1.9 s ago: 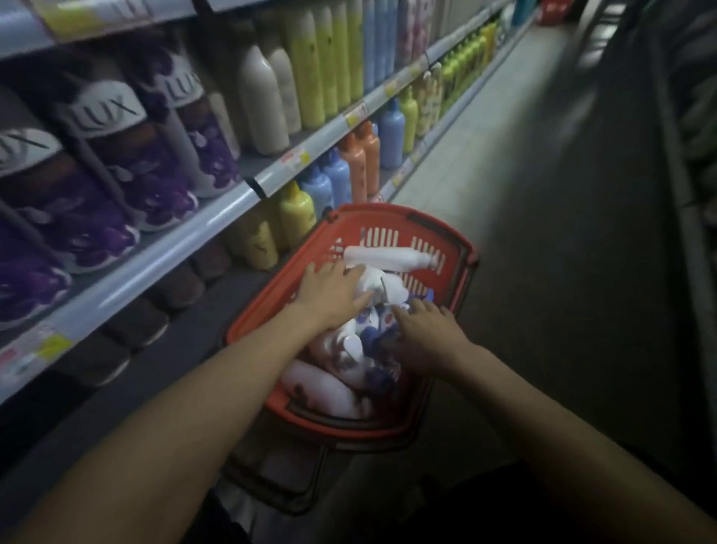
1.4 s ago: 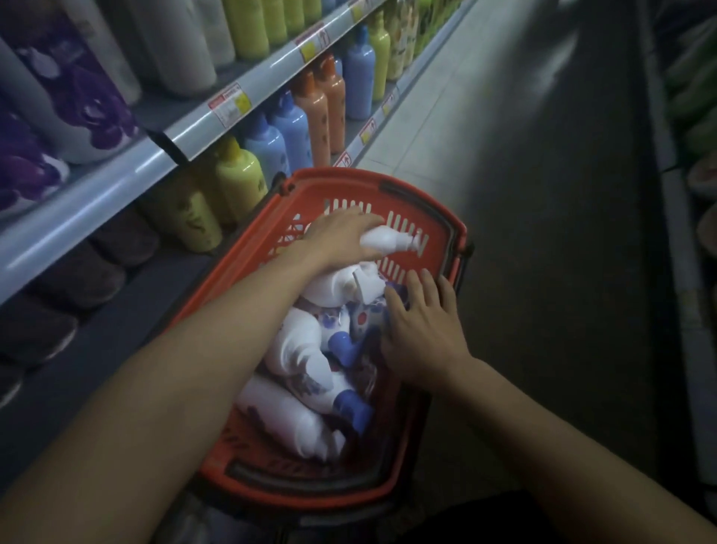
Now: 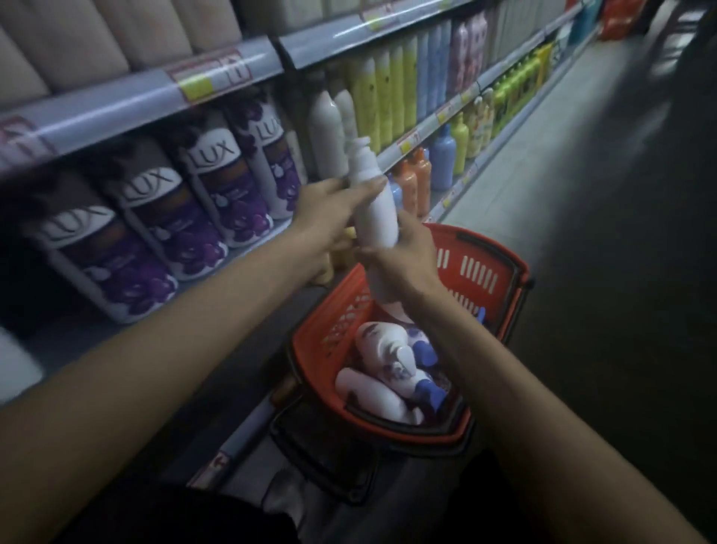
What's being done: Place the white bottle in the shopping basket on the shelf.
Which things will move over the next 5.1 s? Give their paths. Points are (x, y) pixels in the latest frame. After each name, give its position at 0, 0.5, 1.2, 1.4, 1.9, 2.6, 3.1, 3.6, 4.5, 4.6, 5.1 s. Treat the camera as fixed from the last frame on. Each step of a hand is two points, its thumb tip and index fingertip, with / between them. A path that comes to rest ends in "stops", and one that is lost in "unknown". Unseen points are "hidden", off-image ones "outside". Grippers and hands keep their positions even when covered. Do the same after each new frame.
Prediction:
white pump bottle with red flower label: (375, 211) (114, 299) hidden hidden hidden hidden hidden hidden hidden hidden hidden
left hand: (385, 182)/(378, 189) (72, 290)/(100, 263) unknown
right hand: (356, 254)/(374, 223) (137, 337)/(135, 280) unknown

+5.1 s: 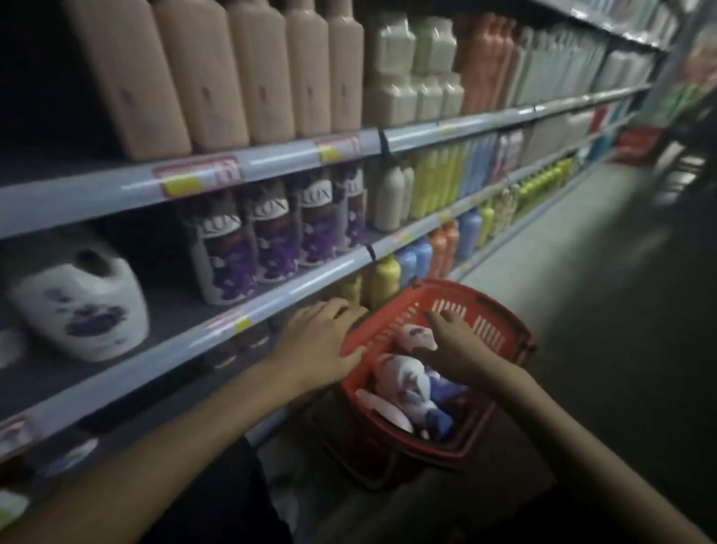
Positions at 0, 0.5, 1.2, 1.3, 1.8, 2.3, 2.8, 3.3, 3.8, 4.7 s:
white pump bottle with purple flower label: (401, 378) (406, 370) (395, 348) (397, 343) (408, 327) (317, 291) outside outside outside outside
left hand: (367, 350)/(366, 310) (397, 397)/(414, 360) (418, 361)/(405, 337) (414, 344)/(397, 329) (397, 290)/(391, 302) (306, 310)/(302, 283) outside outside outside outside
right hand: (404, 349)/(426, 317) (436, 414)/(440, 389) (437, 409)/(440, 379) (433, 402)/(441, 362) (392, 354)/(408, 329) (315, 318)/(312, 302) outside outside outside outside

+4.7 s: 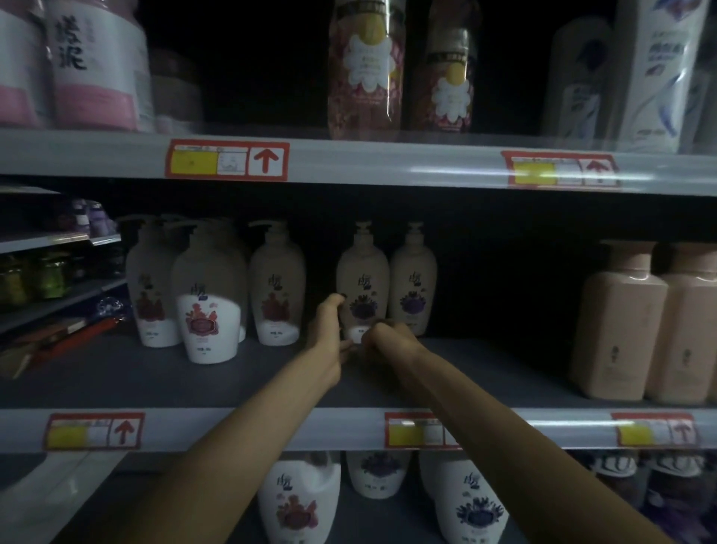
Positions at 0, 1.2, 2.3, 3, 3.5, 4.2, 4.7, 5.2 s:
left hand: (344, 300)/(356, 308) (358, 353)/(362, 332) (630, 514)/(599, 402) outside outside outside outside outside
right hand: (374, 346)/(371, 335) (360, 352)/(364, 334) (652, 527)/(666, 390) outside outside outside outside outside

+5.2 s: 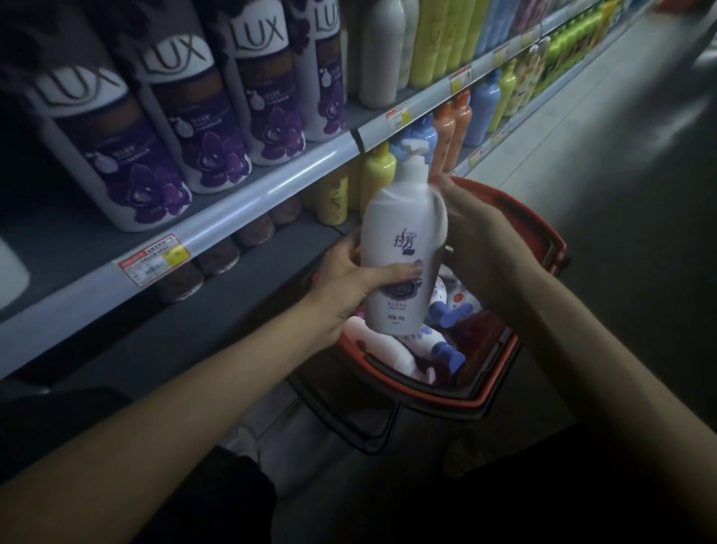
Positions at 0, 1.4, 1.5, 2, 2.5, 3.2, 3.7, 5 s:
white pump bottle with purple flower label: (400, 252) hidden hidden hidden hidden outside outside outside

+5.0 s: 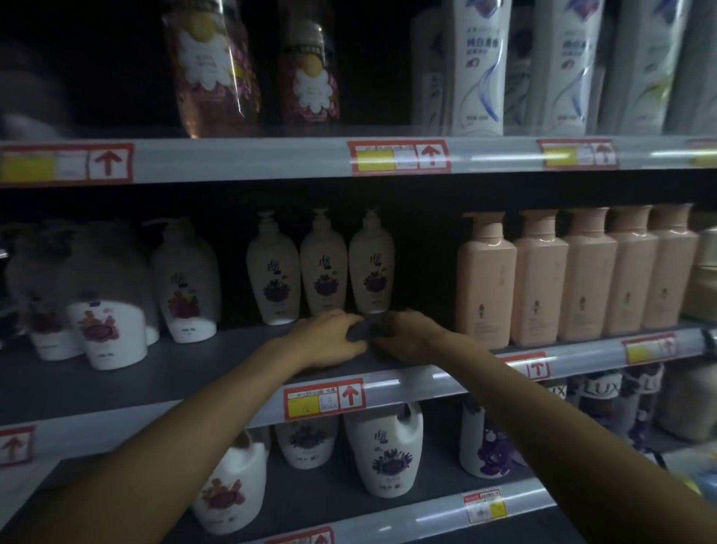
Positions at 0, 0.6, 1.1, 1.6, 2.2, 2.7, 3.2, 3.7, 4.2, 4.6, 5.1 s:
white pump bottle with purple flower label: hidden hidden outside outside outside outside outside outside outside outside (503, 490)
left hand: (369, 343)/(366, 320) (496, 416)/(489, 330) outside outside outside outside outside outside outside outside outside/(453, 468)
right hand: (376, 340)/(378, 326) (513, 430)/(533, 323) outside outside outside outside outside outside outside outside outside/(509, 500)

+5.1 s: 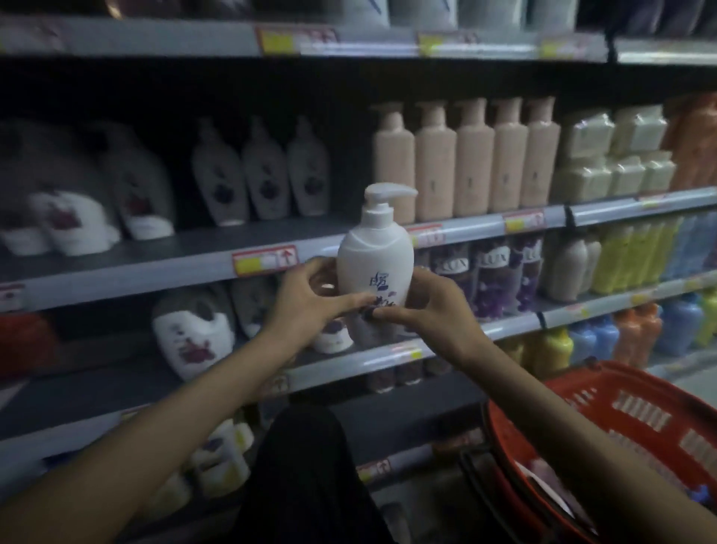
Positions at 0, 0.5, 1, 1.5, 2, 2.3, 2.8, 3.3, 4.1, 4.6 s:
white pump bottle with purple flower label: (375, 271) (221, 168) (224, 180) (209, 179) (202, 177) (202, 176) (205, 177) (203, 175) (201, 166) hidden
left hand: (376, 303)/(349, 272) (226, 194)/(202, 174) (229, 192)/(216, 182) (208, 193)/(194, 191) (184, 188)/(192, 190) (187, 193)/(191, 190) (194, 195)/(198, 194) (200, 193)/(202, 194) (311, 263)/(307, 207) (529, 382)/(530, 334)
right hand: (378, 318)/(387, 290) (231, 207)/(254, 179) (229, 206)/(253, 187) (214, 207)/(240, 194) (234, 223)/(243, 201) (229, 226)/(232, 204) (233, 231)/(245, 198) (231, 233)/(243, 201) (321, 263)/(349, 187) (559, 420)/(588, 353)

